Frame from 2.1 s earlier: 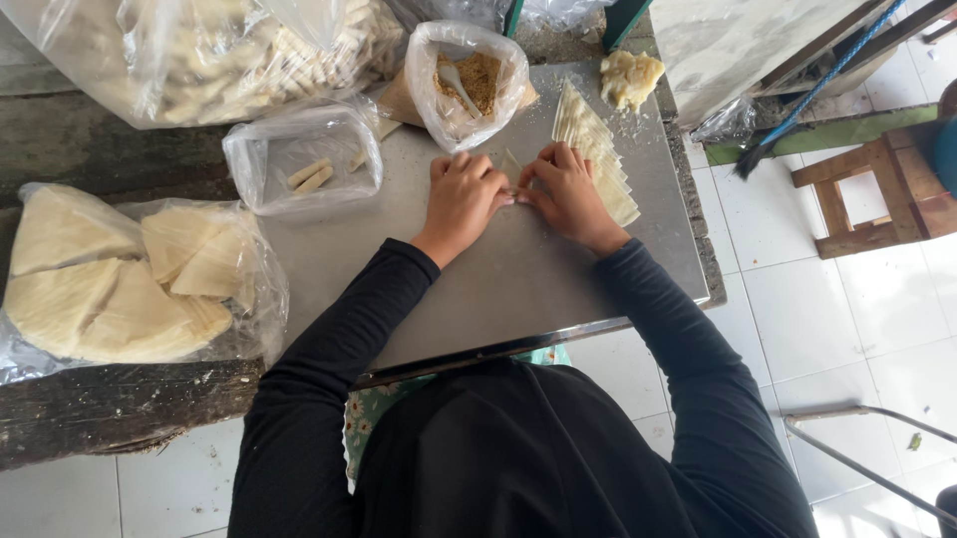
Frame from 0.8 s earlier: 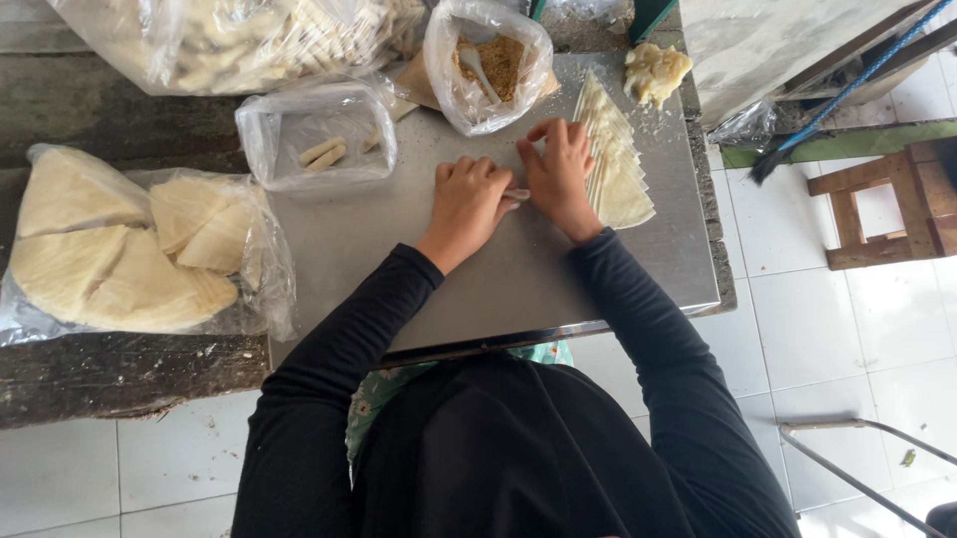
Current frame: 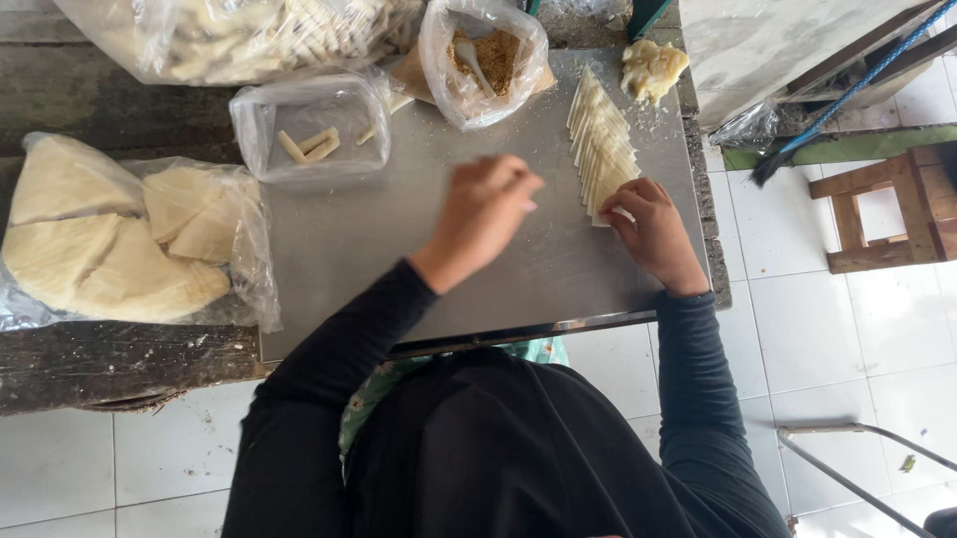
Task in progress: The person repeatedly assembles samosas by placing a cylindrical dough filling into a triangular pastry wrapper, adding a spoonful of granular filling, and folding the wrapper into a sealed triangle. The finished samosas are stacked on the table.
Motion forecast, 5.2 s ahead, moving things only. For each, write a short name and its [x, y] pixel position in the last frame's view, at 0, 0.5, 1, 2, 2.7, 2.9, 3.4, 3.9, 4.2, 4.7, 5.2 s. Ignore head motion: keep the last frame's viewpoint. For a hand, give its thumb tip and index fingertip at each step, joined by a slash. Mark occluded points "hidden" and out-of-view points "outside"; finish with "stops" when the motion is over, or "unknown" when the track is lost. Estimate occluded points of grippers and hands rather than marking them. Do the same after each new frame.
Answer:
small plastic spoon: [471, 61] [471, 61] [471, 61] [462, 53] [464, 41] [475, 39] [513, 44] [516, 194] [507, 222] [534, 200] [468, 53]
triangular pastry wrapper: [615, 194] [623, 184] [639, 136] [497, 217] [495, 197] stops
left hand: [527, 204]/[532, 190] [599, 211]/[601, 196] [576, 224]/[592, 208] [479, 221]/[479, 185] [482, 197]/[483, 164] [464, 207]/[462, 175] [468, 211]/[463, 172] [467, 213]/[461, 173] [468, 210]/[458, 173] [462, 208]/[460, 174] [479, 211]/[471, 192]
right hand: [606, 216]/[607, 205] [621, 209]/[623, 200] [657, 108]/[657, 104] [484, 99]/[479, 72] [466, 39]/[462, 27] [480, 28]/[479, 22] [570, 28]/[553, 30] [563, 194]/[552, 191] [540, 255]/[524, 232] [574, 227]/[569, 224] [509, 152]/[520, 127]

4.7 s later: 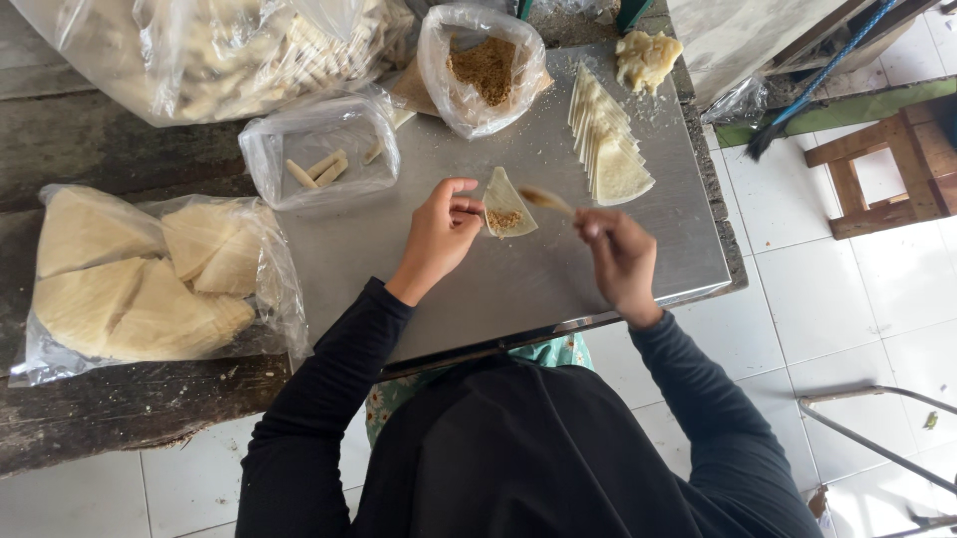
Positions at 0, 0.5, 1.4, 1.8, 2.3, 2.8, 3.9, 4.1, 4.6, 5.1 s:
small plastic spoon: [549, 202] [477, 66] stops
triangular pastry wrapper: [505, 209] [508, 207] [505, 203] [503, 196] [502, 192] [497, 192] [498, 185] [498, 188] [502, 203] [498, 176]
left hand: [477, 217]/[471, 183] [495, 218]/[486, 201] [498, 219]/[493, 216] [495, 224]/[495, 212] [492, 225]/[492, 216] [495, 212]/[487, 211] [497, 198]/[489, 199] [494, 191]/[482, 187] [494, 213]/[487, 209] [485, 141]/[476, 137]
right hand: [590, 224]/[585, 221] [521, 158]/[529, 133] [528, 226]/[538, 220] [518, 220]/[523, 210] [509, 227]/[506, 207] [500, 209]/[509, 203] [511, 200]/[509, 189] [508, 192]/[512, 184] [511, 200]/[514, 195] [504, 130]/[511, 126]

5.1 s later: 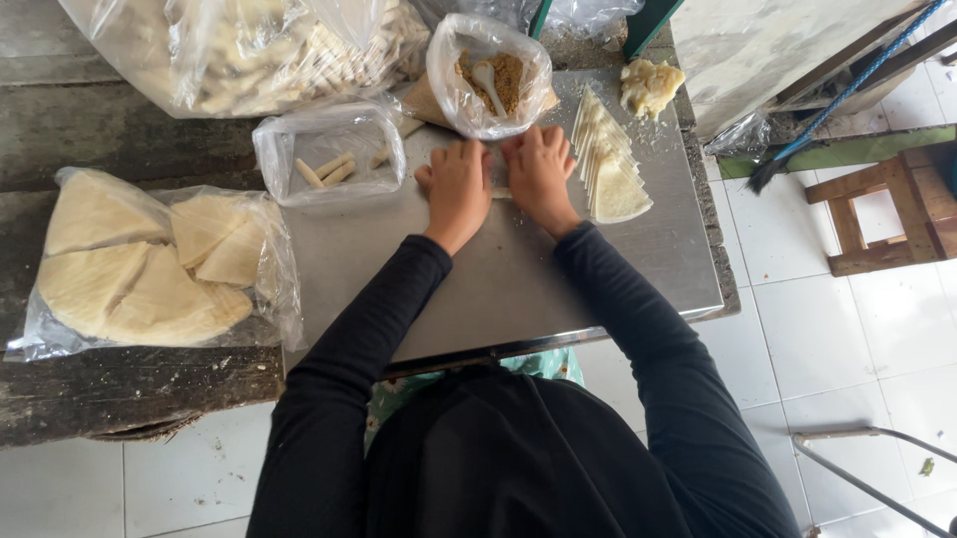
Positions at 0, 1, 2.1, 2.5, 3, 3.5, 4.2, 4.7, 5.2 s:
small plastic spoon: [489, 84] [489, 84] [480, 85] [472, 77] [487, 74] [534, 80] [518, 225] [554, 183] [485, 86]
triangular pastry wrapper: [501, 193] [331, 166] stops
triangular pastry wrapper: hidden [623, 194] [511, 190] [500, 194] [501, 199] stops
left hand: [490, 157]/[482, 153] [601, 244]/[607, 215] [502, 225]/[502, 213] [480, 211]/[480, 204] [489, 209]/[474, 200] [484, 216]/[469, 193] [478, 213]/[472, 192] [478, 207]/[474, 193] [495, 215]/[492, 211]
right hand: [509, 148]/[516, 145] [639, 186]/[639, 183] [495, 121]/[486, 102] [470, 70]/[464, 54] [502, 58]/[502, 56] [591, 66]/[572, 65] [550, 252]/[536, 236] [599, 199]/[586, 193] [522, 155]/[533, 140]

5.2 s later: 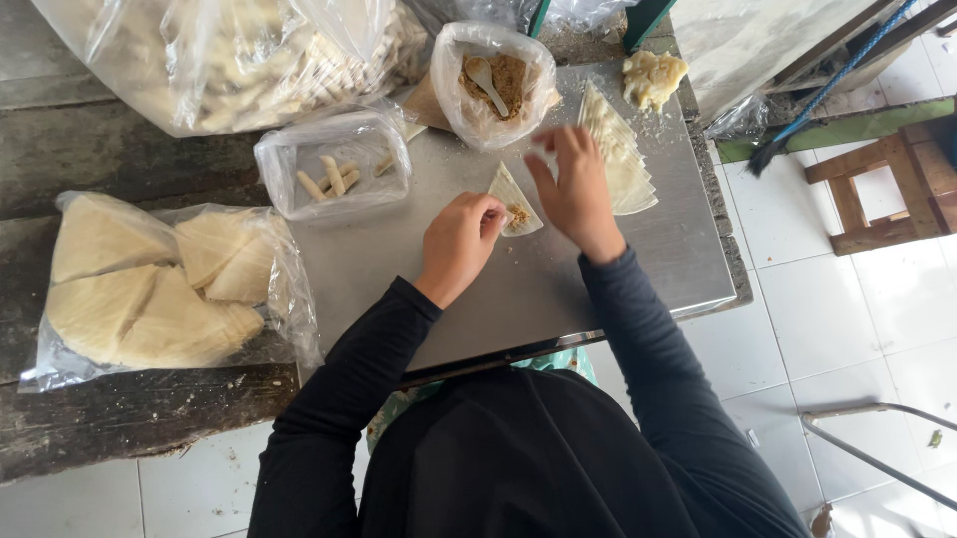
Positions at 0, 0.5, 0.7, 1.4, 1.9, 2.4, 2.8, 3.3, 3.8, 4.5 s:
left hand: [504, 219]/[501, 215] [504, 218]/[499, 211] [506, 218]/[499, 213] [501, 220]/[499, 211] [499, 228]/[500, 221] [497, 220]/[495, 217] [505, 210]/[499, 209] [501, 208]/[490, 210] [502, 208]/[492, 211] [495, 201]/[487, 201]
right hand: [530, 157]/[540, 141] [540, 219]/[546, 215] [538, 217]/[546, 213] [529, 221]/[532, 209] [519, 228]/[516, 206] [512, 225]/[507, 211] [512, 209]/[517, 203] [511, 207]/[520, 205] [515, 204]/[518, 201] [509, 201]/[517, 194]

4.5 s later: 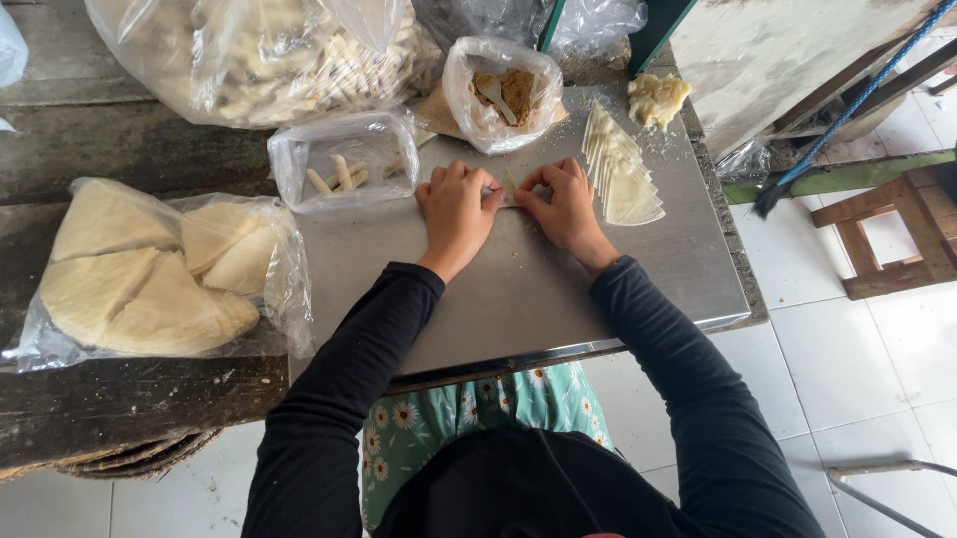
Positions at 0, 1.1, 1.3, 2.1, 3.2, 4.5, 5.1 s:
triangular pastry wrapper: [508, 196] [512, 183] [515, 181] hidden [344, 176] stops
triangular pastry wrapper: hidden hidden hidden [628, 197] [631, 189] [642, 156] [527, 197]
left hand: [502, 195]/[495, 194] [502, 152]/[488, 142] [513, 184]/[503, 175] [366, 156]/[324, 138] [610, 212]/[616, 200] [533, 164]/[534, 149] [504, 198]/[482, 195]
right hand: [517, 198]/[524, 191] [524, 145]/[538, 136] [572, 147]/[559, 133] [631, 222]/[632, 204] [621, 209]/[626, 194] [627, 133]/[628, 130] [541, 162]/[538, 150]

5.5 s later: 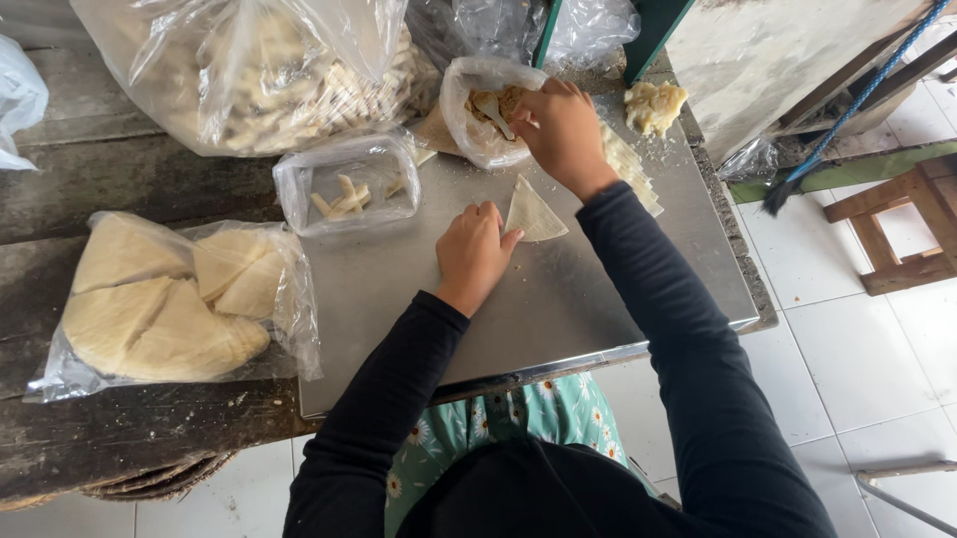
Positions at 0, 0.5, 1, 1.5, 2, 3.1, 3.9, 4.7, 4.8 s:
small plastic spoon: [495, 114] [487, 116] [488, 101] [512, 107] [517, 111] [549, 233] [508, 118] stops
left hand: [520, 234]/[495, 229] [512, 231]/[495, 227] [512, 231]/[500, 229] [513, 233]/[494, 225] [511, 221]/[505, 218] [508, 224]/[504, 212] [516, 225]/[516, 215] [527, 226]/[522, 229] [528, 225]/[522, 229]
right hand: [513, 130]/[519, 122] [513, 110]/[517, 106] [517, 106]/[516, 94] [532, 104]/[530, 105] [559, 101]/[547, 99] [603, 260]/[576, 242] [550, 132]/[559, 117] [557, 226]/[567, 225] [552, 221]/[558, 217]

